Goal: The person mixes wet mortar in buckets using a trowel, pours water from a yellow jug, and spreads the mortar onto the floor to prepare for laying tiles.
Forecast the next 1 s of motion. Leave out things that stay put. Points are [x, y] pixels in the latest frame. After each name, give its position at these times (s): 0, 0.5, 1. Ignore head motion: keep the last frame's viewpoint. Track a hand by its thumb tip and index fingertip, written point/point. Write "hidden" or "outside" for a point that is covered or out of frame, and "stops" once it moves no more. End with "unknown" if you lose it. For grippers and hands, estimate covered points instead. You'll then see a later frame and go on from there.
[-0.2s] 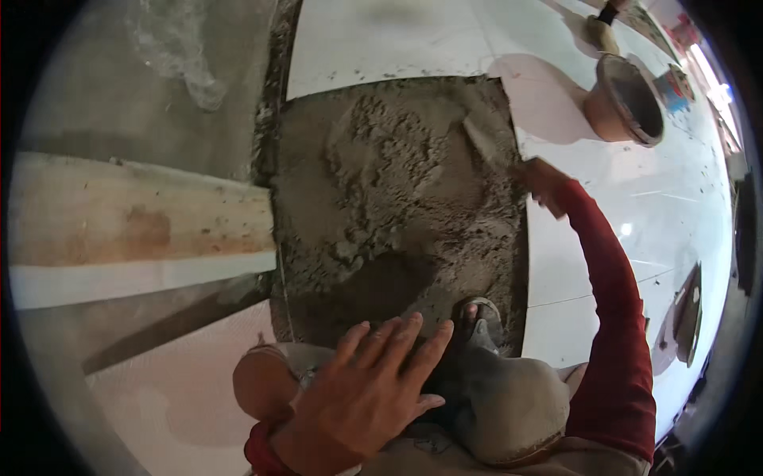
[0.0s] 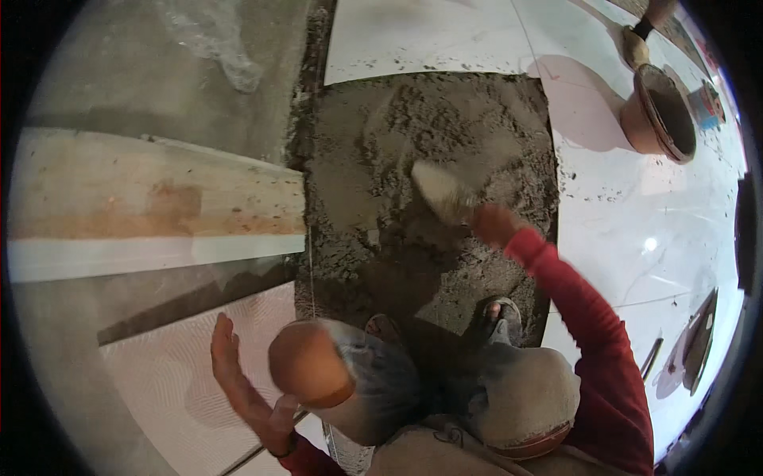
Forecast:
metal mortar trowel: [446, 195] [510, 241] [557, 220]
wooden plank with white edge: [161, 205] [161, 205] [97, 200]
left hand: [316, 394]/[222, 330] [198, 328]/[192, 316] [165, 229]/[166, 229]
right hand: [472, 223]/[478, 220] [535, 287]/[543, 278] [556, 271]/[560, 271]

